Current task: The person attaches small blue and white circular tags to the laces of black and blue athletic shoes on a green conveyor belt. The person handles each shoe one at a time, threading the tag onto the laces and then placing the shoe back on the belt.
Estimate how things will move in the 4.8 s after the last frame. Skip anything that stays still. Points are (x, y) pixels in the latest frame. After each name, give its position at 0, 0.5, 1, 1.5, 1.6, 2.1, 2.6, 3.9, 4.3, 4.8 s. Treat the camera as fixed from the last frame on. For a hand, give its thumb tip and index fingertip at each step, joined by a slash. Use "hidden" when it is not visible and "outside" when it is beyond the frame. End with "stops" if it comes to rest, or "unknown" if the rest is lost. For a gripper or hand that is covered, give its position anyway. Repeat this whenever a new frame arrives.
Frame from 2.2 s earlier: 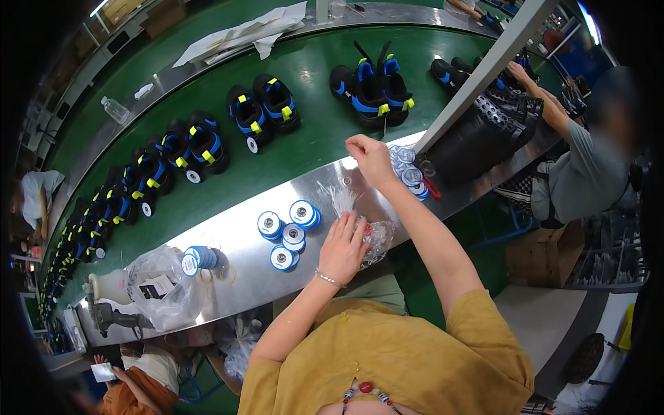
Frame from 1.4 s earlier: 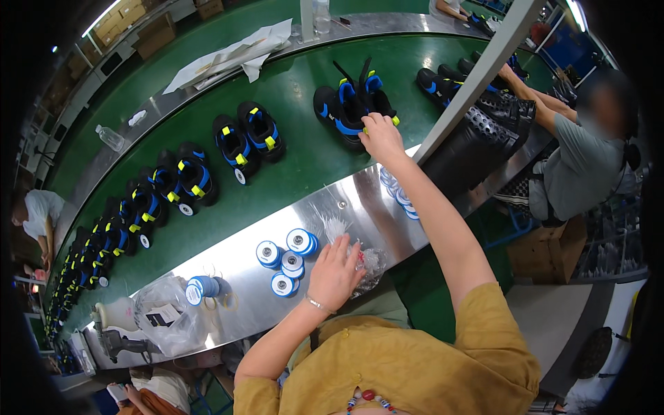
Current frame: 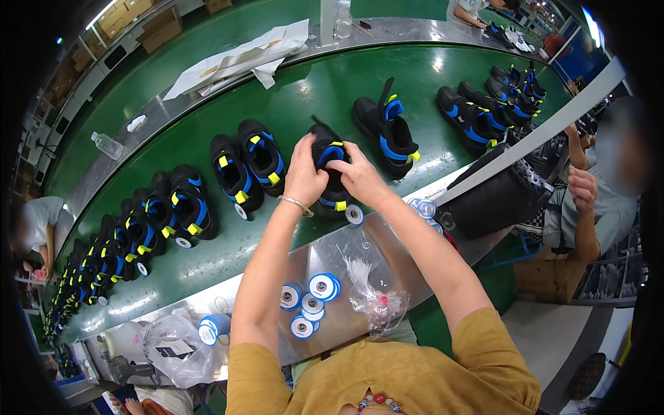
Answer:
black and blue athletic shoe: (331, 171) (327, 178) (327, 178) (331, 177) (335, 175) (353, 166) (349, 169) (302, 171) stops
black and blue athletic shoe: (387, 135) (387, 135) (387, 135) (387, 135) (387, 135) (387, 135) (387, 135) (370, 152) (354, 169) (353, 173)
left hand: (314, 161)/(314, 135) (314, 168)/(323, 161) (328, 183)/(299, 151) (328, 184)/(311, 170) (337, 181)/(315, 165) (349, 188)/(335, 158) (353, 198)/(338, 167) (290, 179)/(271, 169) (340, 173)/(328, 152) (337, 174)/(329, 169)
right hand: (344, 169)/(337, 164) (345, 170)/(341, 165) (329, 165)/(319, 155) (336, 184)/(329, 171) (348, 184)/(340, 165) (378, 158)/(383, 150) (370, 183)/(359, 166) (374, 187)/(374, 177) (365, 165)/(366, 145) (370, 174)/(364, 160)

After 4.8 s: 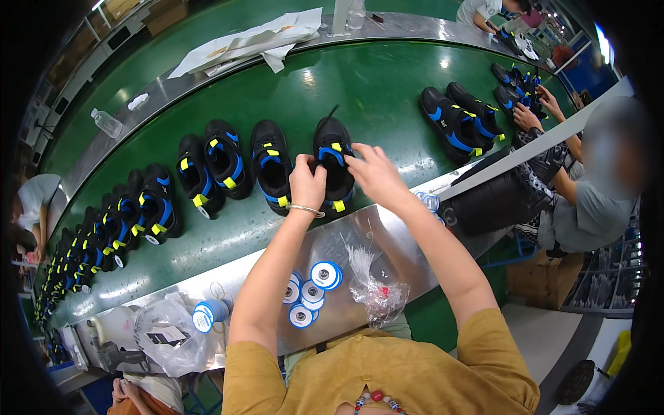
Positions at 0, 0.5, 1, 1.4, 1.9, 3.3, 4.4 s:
black and blue athletic shoe: (334, 166) (331, 166) (328, 167) (323, 168) (320, 166) (307, 172) (265, 188)
left hand: (320, 165)/(311, 159) (315, 172)/(318, 146) (315, 179)/(316, 172) (306, 183)/(306, 178) (321, 172)/(323, 163) (276, 183)/(282, 172) (374, 296)/(375, 287)
right hand: (354, 167)/(349, 152) (344, 163)/(339, 156) (341, 163)/(333, 157) (328, 178)/(319, 167) (340, 119)/(338, 122) (312, 186)/(319, 189) (381, 228)/(378, 228)

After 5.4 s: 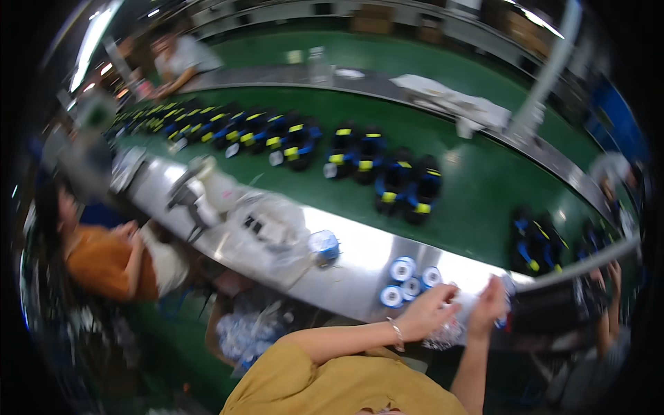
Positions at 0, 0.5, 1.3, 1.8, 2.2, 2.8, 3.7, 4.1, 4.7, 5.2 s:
black and blue athletic shoe: (525, 243) (525, 243) (525, 243) (525, 243) (525, 243) (525, 243) (525, 243) (525, 243) (519, 234) (509, 231)
round blue and white tag: hidden hidden (410, 270) (404, 267) (406, 263) (433, 272) (456, 288) (473, 290) (531, 274) (517, 258)
thin clear plastic tag fastener: hidden (431, 302) (429, 309) (450, 303) (450, 302) (444, 278) (450, 284) (468, 289) (522, 271) (506, 258)
left hand: (455, 309)/(456, 296) (429, 297)/(426, 303) (421, 304)/(416, 308) (406, 268)/(397, 261) (407, 260)/(400, 261) (432, 270)/(429, 269) (447, 290)/(447, 287) (467, 285)/(462, 289) (514, 253)/(521, 249) (496, 249)/(493, 246)
right hand: (491, 285)/(494, 276) (440, 307)/(441, 302) (440, 317)/(441, 314) (453, 307)/(454, 306) (454, 305)/(455, 303) (449, 283)/(449, 284) (454, 290)/(454, 283) (467, 297)/(469, 292) (522, 276)/(524, 274) (509, 270)/(509, 268)

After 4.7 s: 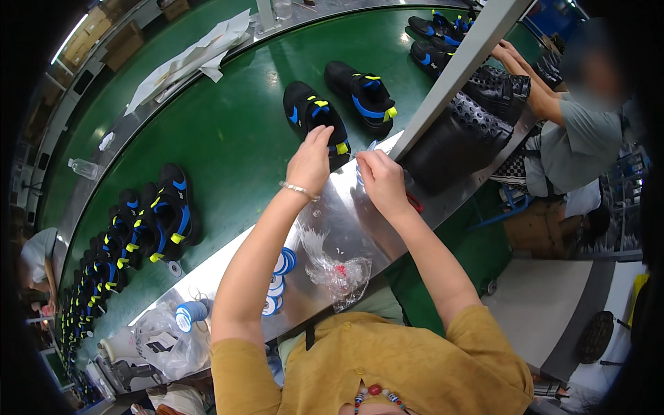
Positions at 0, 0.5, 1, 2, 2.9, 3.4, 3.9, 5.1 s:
black and blue athletic shoe: (314, 121) (306, 126) (302, 123) (305, 119) (295, 124) (291, 124) (287, 128) (254, 164)
round blue and white tag: (367, 151) (335, 149) (315, 148) (312, 172) (302, 180) (298, 182) (290, 188) (269, 216)
thin clear plastic tag fastener: (355, 157) (325, 160) (301, 163) (288, 149) (277, 158) (278, 160) (275, 162) hidden
left hand: (326, 148)/(331, 135) (305, 162)/(303, 160) (300, 166)/(301, 169) (276, 158)/(282, 151) (275, 164)/(271, 155) (278, 168)/(273, 157) (276, 167)/(274, 157) (252, 267)/(250, 261)
right hand: (361, 162)/(361, 158) (341, 166)/(340, 165) (314, 173)/(313, 166) (301, 156)/(296, 152) (285, 162)/(285, 155) (284, 168)/(284, 163) (281, 173)/(282, 169) (310, 211)/(313, 208)

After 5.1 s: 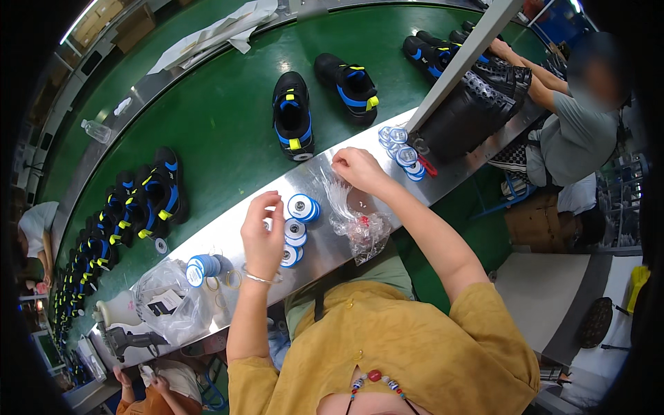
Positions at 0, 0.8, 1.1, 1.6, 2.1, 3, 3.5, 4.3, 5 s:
black and blue athletic shoe: (348, 88) (348, 88) (348, 88) (348, 88) (348, 88) (348, 88) (321, 92) (271, 102) (257, 121)
thin clear plastic tag fastener: hidden hidden (332, 159) (370, 127) (344, 167) (353, 192) (373, 181) (367, 174) (328, 185)
left hand: (281, 207)/(280, 200) (363, 229)/(355, 199) (363, 222)/(355, 192) (361, 225)/(357, 198) (341, 184)/(338, 175) (351, 185)/(344, 185) (356, 115)/(349, 95) (263, 143)/(257, 128) (304, 205)/(299, 192)
right hand: (334, 167)/(336, 166) (331, 179)/(333, 176) (336, 166)/(341, 168) (373, 135)/(375, 130) (353, 171)/(341, 165) (360, 200)/(358, 199) (380, 190)/(378, 193) (371, 178)/(369, 181) (335, 193)/(333, 195)

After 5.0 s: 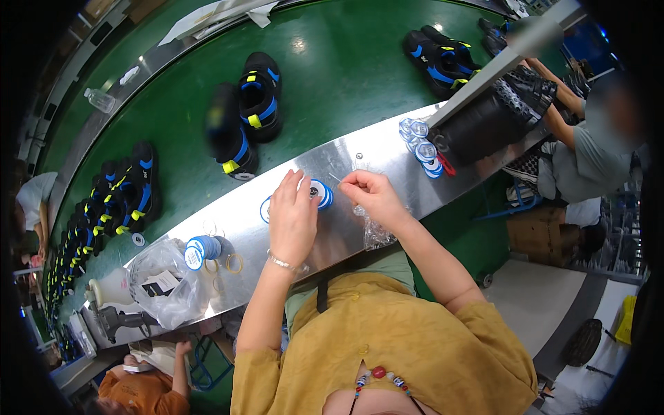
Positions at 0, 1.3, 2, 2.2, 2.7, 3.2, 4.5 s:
black and blue athletic shoe: (433, 62) (433, 62) (433, 62) (433, 62) (433, 62) (433, 62) (396, 64)
thin clear plastic tag fastener: (335, 179) (353, 192) (348, 190) (343, 190) (339, 193) (330, 190) hidden
left hand: (308, 200)/(303, 186) (328, 185)/(330, 184) (331, 187)/(335, 189) (332, 190)/(334, 188) (325, 195)/(334, 197) (325, 201)/(324, 202) (256, 194)/(261, 197)
right hand: (342, 189)/(340, 191) (357, 203)/(357, 204) (349, 202)/(356, 208) (345, 202)/(353, 207) (345, 202)/(349, 204) (343, 212)/(342, 207) (416, 66)/(420, 63)

